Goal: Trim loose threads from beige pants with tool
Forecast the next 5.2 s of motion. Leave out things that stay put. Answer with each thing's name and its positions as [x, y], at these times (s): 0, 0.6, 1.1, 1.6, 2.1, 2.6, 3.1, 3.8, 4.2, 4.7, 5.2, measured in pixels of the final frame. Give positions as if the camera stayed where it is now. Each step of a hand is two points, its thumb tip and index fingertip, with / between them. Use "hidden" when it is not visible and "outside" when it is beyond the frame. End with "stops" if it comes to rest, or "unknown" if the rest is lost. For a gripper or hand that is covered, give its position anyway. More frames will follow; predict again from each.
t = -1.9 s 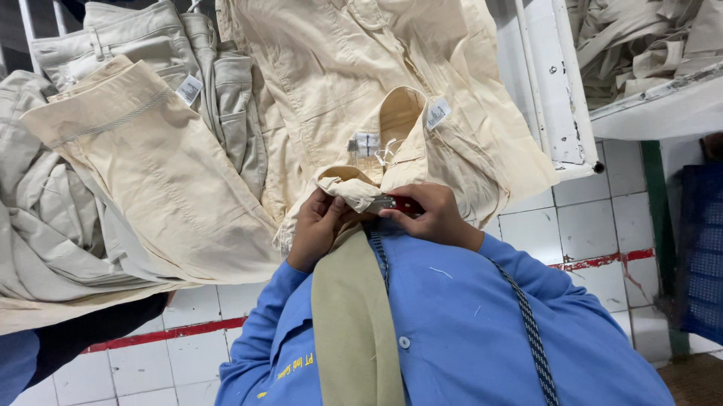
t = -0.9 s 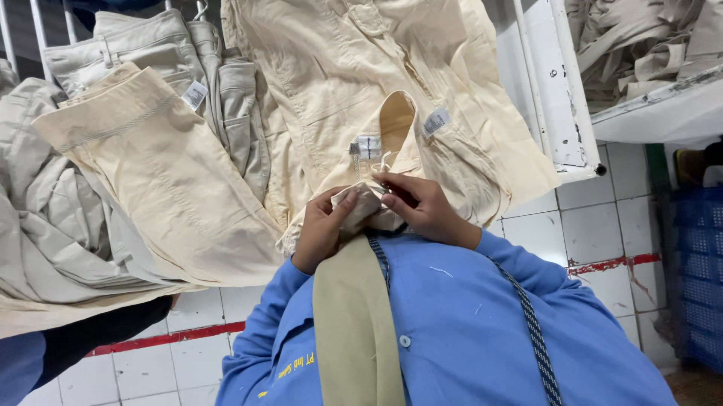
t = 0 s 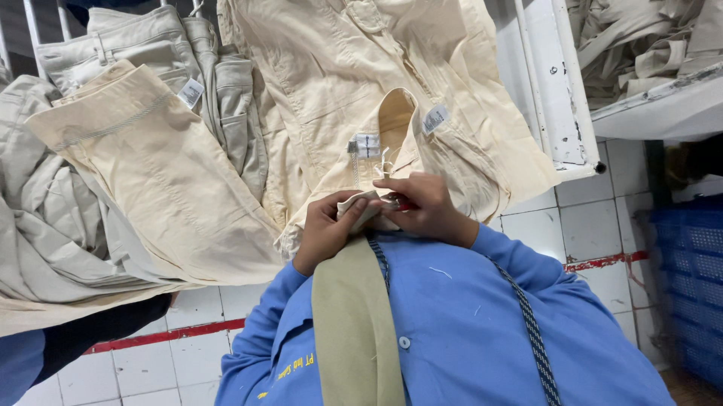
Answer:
beige pants: [367, 169] [366, 173] [366, 173] [368, 173] [371, 174] [371, 173] [370, 174] [373, 177] [376, 175] stops
red thread snips: [398, 202] [389, 210] [401, 174] [405, 191] [398, 200] [399, 199] [387, 204] [398, 208] [400, 201] [422, 192] [426, 211]
left hand: [366, 199]/[367, 193] [378, 215]/[384, 206] [377, 219]/[381, 211] [360, 204]/[364, 195] [360, 203]/[366, 195] [360, 202]/[365, 192] [370, 210]/[375, 197] [378, 220]/[377, 203] [384, 233]/[382, 216] [389, 227]/[380, 210] [374, 214]/[373, 221]
right hand: [375, 201]/[376, 184] [380, 214]/[380, 200] [402, 190]/[405, 195] [392, 199]/[387, 178] [382, 203]/[374, 189] [386, 199]/[380, 190] [380, 213]/[381, 191] [389, 215]/[390, 199] [375, 210]/[378, 207] [402, 197]/[404, 179] [403, 214]/[407, 203]

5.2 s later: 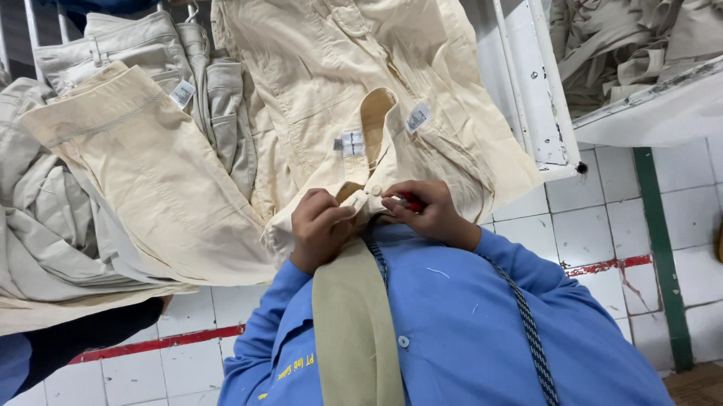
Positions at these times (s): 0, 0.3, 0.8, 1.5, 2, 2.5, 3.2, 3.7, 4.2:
red thread snips: [404, 202] [393, 239] [401, 194] [390, 215] [400, 217] [388, 201] [398, 172] [394, 179] [384, 186]
left hand: [355, 205]/[353, 211] [359, 216]/[358, 228] [366, 221]/[363, 231] [363, 219]/[365, 229] [359, 222]/[358, 234] [357, 232]/[349, 241] [354, 209]/[350, 219] [359, 204]/[352, 191] [360, 200]/[352, 193]
right hand: [383, 205]/[386, 193] [382, 226]/[370, 215] [385, 201]/[379, 203] [389, 224]/[387, 205] [392, 229]/[394, 205] [359, 218]/[386, 215] [364, 196]/[383, 190] [364, 199]/[386, 194] [378, 194]/[378, 171]

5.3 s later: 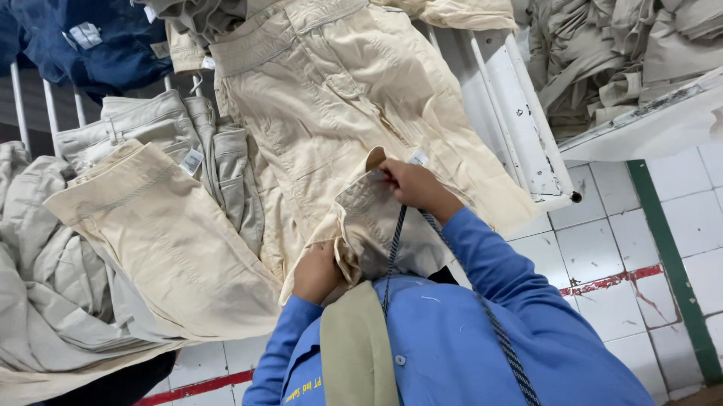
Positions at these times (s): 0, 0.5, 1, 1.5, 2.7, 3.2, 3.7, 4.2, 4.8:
beige pants: [375, 220] [356, 191] [372, 199] [373, 205] [360, 193] [378, 189] [395, 189] [392, 187] [370, 200]
red thread snips: hidden hidden hidden [493, 221] [450, 166] [447, 163] [444, 163] [431, 159] [489, 180]
left hand: [340, 263]/[332, 255] [175, 188]/[150, 174] [303, 255]/[283, 239] [309, 233]/[279, 219] [409, 163]/[408, 164] [400, 152]/[400, 147] [406, 156]/[404, 153] [404, 156]/[403, 152] [284, 202]/[258, 197]
right hand: [392, 186]/[383, 169] [518, 89]/[523, 116] [471, 233]/[472, 236] [489, 225]/[487, 220] [446, 164]/[440, 160] [444, 165]/[441, 158] [437, 166]/[442, 155] [425, 165]/[429, 153] [475, 179]/[477, 183]

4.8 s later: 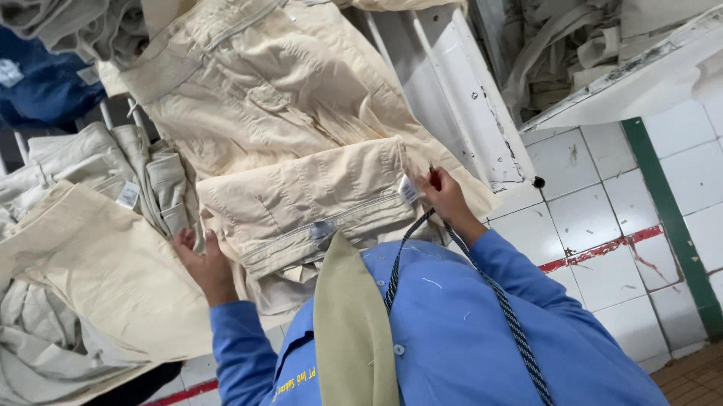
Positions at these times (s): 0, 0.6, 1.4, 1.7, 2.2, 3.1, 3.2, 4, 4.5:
beige pants: [311, 212] [310, 225] [307, 199] [304, 211] [312, 208] [306, 208] [309, 210] [312, 204] [287, 191]
red thread snips: [433, 177] [402, 191] [453, 198] [421, 213] [358, 241] [351, 250] [355, 256] [372, 216] [358, 159]
left hand: [214, 229]/[187, 228] [235, 244]/[226, 254] [212, 303]/[218, 309] [292, 270]/[287, 262] [308, 243]/[310, 240] [298, 245]/[305, 248] [295, 250]/[299, 257] [302, 180]/[299, 177] [327, 193]/[326, 190]
right hand: [417, 179]/[422, 180] [397, 208]/[403, 195] [428, 202]/[445, 207] [401, 213]/[413, 217] [344, 258]/[347, 237] [340, 256]/[342, 244] [344, 263]/[347, 251] [361, 223]/[361, 213] [337, 155]/[348, 167]

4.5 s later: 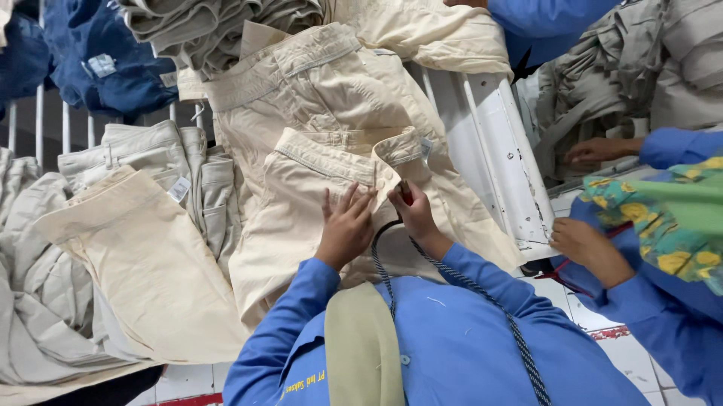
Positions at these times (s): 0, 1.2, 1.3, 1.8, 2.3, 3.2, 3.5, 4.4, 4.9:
beige pants: [333, 209] [367, 223] [364, 223] [364, 233] [371, 232] [373, 237] [369, 238] [374, 224] [353, 262]
red thread snips: [404, 192] [395, 208] [423, 192] [381, 247] [402, 226] [393, 219] [378, 212] [431, 155] [457, 174]
left hand: [371, 217]/[370, 214] [341, 193]/[345, 210] [317, 192]/[330, 200] [322, 202]/[336, 216] [374, 232]/[378, 222] [352, 207]/[355, 213] [348, 198]/[348, 198] [332, 229]/[337, 217] [336, 280]/[330, 260]
right hand: [386, 184]/[393, 197] [373, 200]/[372, 202] [398, 188]/[392, 199] [364, 230]/[361, 231] [382, 221]/[378, 235] [381, 225]/[383, 206] [366, 216]/[367, 199] [419, 164]/[434, 154] [442, 250]/[448, 250]

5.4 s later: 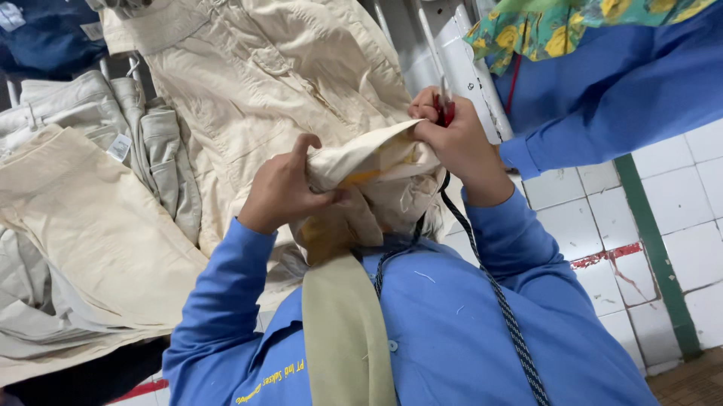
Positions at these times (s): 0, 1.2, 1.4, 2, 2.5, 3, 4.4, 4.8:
beige pants: [364, 186] [330, 179] [338, 180] [335, 179] [339, 176] [334, 174] stops
red thread snips: [445, 105] [371, 215] [366, 248] [384, 192] [363, 189] [365, 191] [366, 189] [360, 190]
left hand: [337, 190]/[318, 143] [289, 169]/[300, 180] [294, 158]/[324, 156] [348, 208]/[333, 185] [342, 199]/[336, 182] [349, 195]/[330, 174] [346, 195]/[325, 174] [345, 197]/[323, 184]
right hand: [415, 130]/[432, 127] [349, 199]/[367, 198] [336, 224]/[355, 224] [356, 194]/[364, 196] [358, 180]/[357, 170] [360, 191]/[347, 177] [355, 196]/[355, 176] [361, 194]/[358, 180]

